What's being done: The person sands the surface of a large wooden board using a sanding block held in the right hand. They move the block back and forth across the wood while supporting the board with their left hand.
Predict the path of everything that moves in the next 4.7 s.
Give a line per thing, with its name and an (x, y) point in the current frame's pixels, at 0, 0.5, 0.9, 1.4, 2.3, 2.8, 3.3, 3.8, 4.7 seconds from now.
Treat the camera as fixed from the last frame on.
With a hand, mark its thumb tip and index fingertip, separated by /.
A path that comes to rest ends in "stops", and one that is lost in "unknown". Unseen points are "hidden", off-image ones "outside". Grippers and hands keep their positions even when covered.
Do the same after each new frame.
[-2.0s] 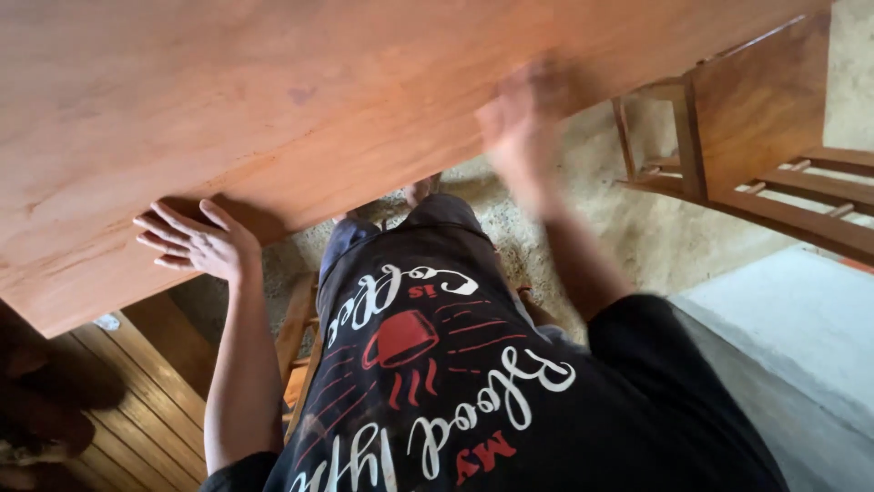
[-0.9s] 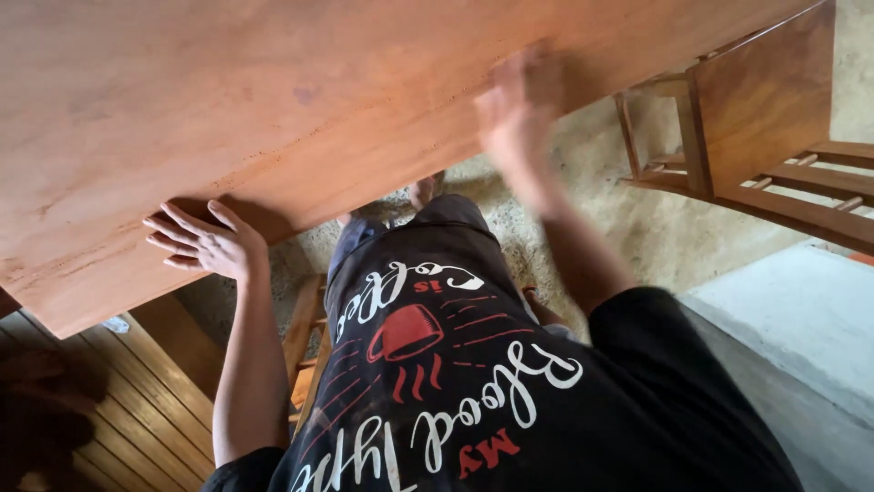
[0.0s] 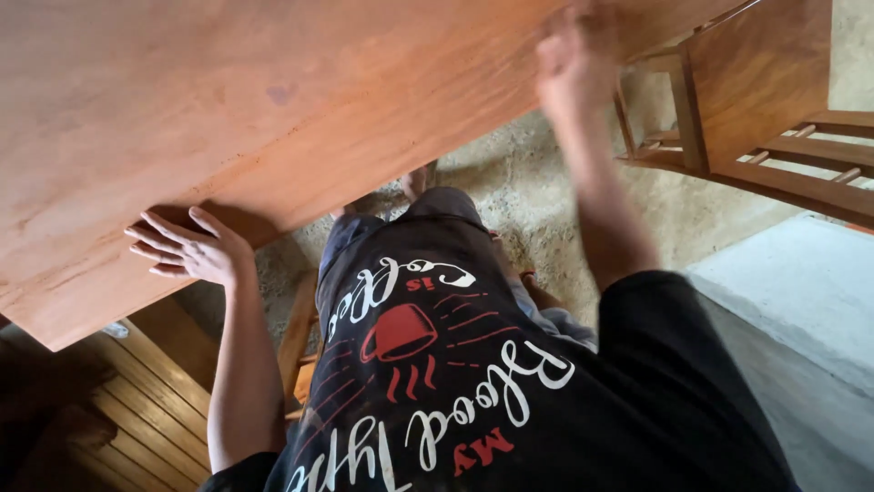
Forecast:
small brown sanding block: (576, 22) (442, 94) (390, 121) (454, 77) (359, 132) (267, 179) (418, 102) (313, 159) (385, 121)
left hand: (188, 210)/(140, 217) (190, 209)/(141, 217) (189, 210)/(139, 217) (189, 209)/(140, 216) (191, 211)/(143, 215) (193, 212)/(145, 215) (188, 229)/(151, 215) (114, 262)/(76, 267) (75, 287)/(35, 304)
right hand: (534, 51)/(555, 12) (417, 123)/(405, 103) (381, 152)/(376, 121) (434, 102)/(438, 84) (346, 157)/(333, 137) (259, 198)/(272, 209) (406, 132)/(391, 119) (313, 191)/(288, 185) (382, 145)/(363, 130)

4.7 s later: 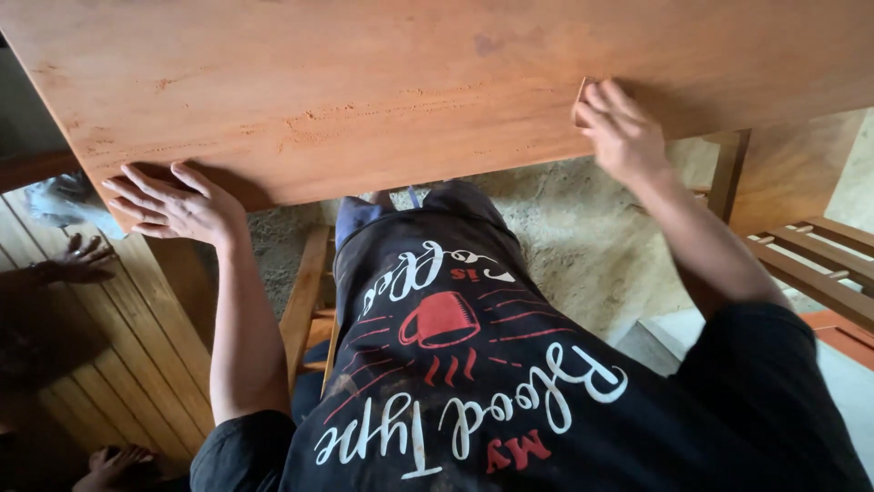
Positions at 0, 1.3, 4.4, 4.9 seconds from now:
small brown sanding block: (590, 101) (624, 96) (816, 101) (823, 105)
left hand: (171, 164)/(121, 169) (170, 164)/(120, 168) (299, 149)/(252, 143) (311, 151)/(270, 146)
right hand: (570, 122)/(565, 103) (589, 114)/(595, 92) (791, 103)/(796, 101) (809, 97)/(816, 93)

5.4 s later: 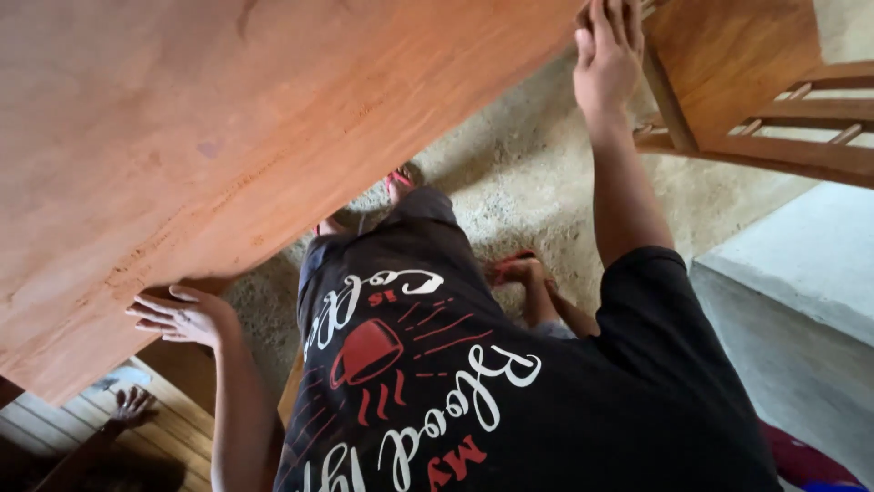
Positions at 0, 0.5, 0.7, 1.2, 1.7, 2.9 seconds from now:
small brown sanding block: (598, 16) (582, 8) (536, 7) outside (558, 11) outside
right hand: (576, 34)/outside outside/(574, 26) (513, 23)/outside (527, 7)/outside (531, 35)/outside outside

